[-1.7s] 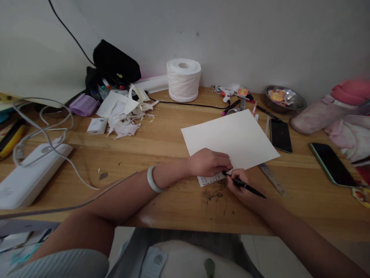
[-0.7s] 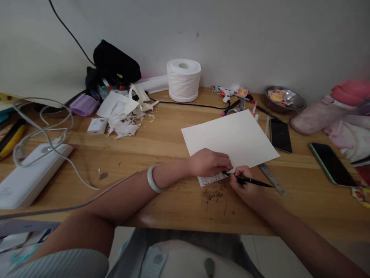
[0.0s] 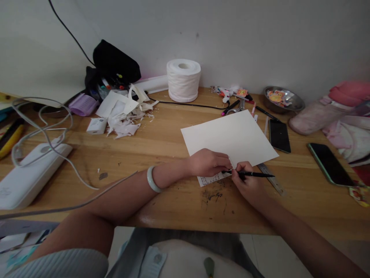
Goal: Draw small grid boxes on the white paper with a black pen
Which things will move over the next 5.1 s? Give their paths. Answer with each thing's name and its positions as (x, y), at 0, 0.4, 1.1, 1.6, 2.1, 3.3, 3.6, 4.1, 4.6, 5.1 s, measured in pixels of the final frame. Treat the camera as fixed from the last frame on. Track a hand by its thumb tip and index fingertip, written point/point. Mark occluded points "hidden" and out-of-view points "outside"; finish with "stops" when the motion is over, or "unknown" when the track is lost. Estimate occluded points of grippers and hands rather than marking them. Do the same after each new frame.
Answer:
black pen: (249, 174) (249, 172) (245, 144) (220, 146) (219, 147) (271, 175) (243, 197) (235, 196) (236, 196) (238, 194)
right hand: (233, 171)/(237, 172) (234, 169)/(237, 171) (232, 147)/(236, 152) (220, 157)/(216, 158) (218, 159)/(216, 160) (249, 170)/(247, 174) (228, 183)/(223, 184) (223, 184)/(218, 183) (223, 183)/(220, 186) (227, 183)/(222, 185)

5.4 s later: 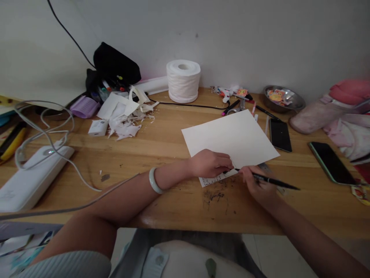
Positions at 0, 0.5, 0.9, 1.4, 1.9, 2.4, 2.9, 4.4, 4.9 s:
black pen: (266, 179) (259, 154) (259, 154) (259, 155) (259, 155) (262, 156) (255, 195) (251, 181) (252, 180)
right hand: (243, 170)/(239, 176) (247, 150)/(242, 154) (246, 151)/(241, 155) (245, 151)/(241, 155) (243, 152)/(240, 156) (246, 153)/(242, 156) (235, 186)/(235, 187) (234, 177)/(236, 177) (234, 175)/(238, 175)

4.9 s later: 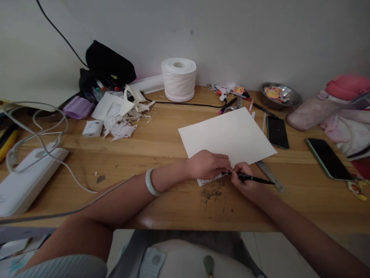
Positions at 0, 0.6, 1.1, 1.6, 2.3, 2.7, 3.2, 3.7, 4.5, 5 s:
black pen: (249, 178) (231, 145) (230, 146) (242, 145) (235, 205) (230, 200) (223, 196) (225, 196) (270, 173) (254, 148)
small black template piece: (223, 173) (223, 172) (223, 173) (224, 173) (224, 173) (224, 173) (223, 173) (223, 173) (223, 152) (221, 156)
left hand: (228, 171)/(228, 171) (223, 169)/(228, 171) (223, 169)/(229, 172) (226, 170)/(229, 172) (226, 170)/(228, 171) (226, 169)/(229, 172) (226, 169)/(228, 171) (226, 169)/(228, 171) (221, 150)/(224, 146) (221, 152)/(224, 151)
right hand: (232, 173)/(235, 174) (220, 153)/(227, 156) (220, 159)/(224, 160) (229, 150)/(234, 156) (225, 193)/(217, 188) (227, 189)/(218, 189) (224, 186)/(218, 189) (222, 186)/(220, 191) (245, 168)/(247, 167) (237, 149)/(238, 150)

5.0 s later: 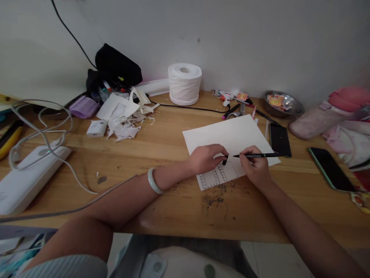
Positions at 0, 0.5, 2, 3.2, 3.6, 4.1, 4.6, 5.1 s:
small black template piece: (224, 161) (224, 162) (225, 164) (226, 170) stops
left hand: (224, 158)/(227, 157) (224, 160)/(227, 158) (225, 163)/(228, 161) (227, 168)/(231, 167) (226, 168)/(231, 168) stops

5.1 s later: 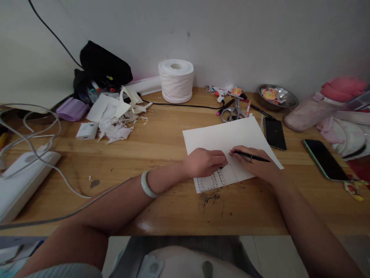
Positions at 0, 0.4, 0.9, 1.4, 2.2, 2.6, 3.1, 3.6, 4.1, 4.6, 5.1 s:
black pen: (250, 156) (250, 147) (238, 146) (238, 146) (222, 142) (224, 141) (232, 141) (251, 177) (242, 182) (246, 176) (247, 167)
right hand: (236, 155)/(230, 152) (235, 146)/(233, 152) (222, 152)/(225, 158) (223, 151)/(227, 158) (214, 151)/(220, 154) (216, 150)/(221, 153) (222, 146)/(228, 151) (230, 174)/(232, 175) (227, 177)/(227, 181) (228, 170)/(231, 177) (230, 165)/(233, 170)

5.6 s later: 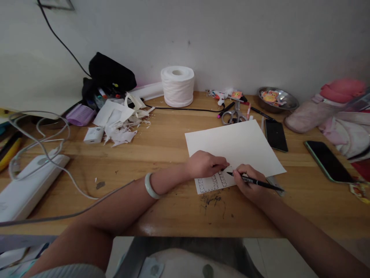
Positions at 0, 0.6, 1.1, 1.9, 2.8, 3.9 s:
black pen: (254, 181) (239, 195) (233, 192) (225, 190) (228, 188) (245, 176)
left hand: (223, 166)/(225, 167) (223, 166)/(226, 166) (220, 166)/(227, 165) (218, 166)/(227, 165) (218, 165)/(227, 165) (215, 166)/(232, 163)
right hand: (234, 171)/(236, 177) (228, 183)/(222, 176) (227, 183)/(218, 178) (225, 181)/(216, 174) (226, 183)/(219, 180) (231, 169)/(234, 164)

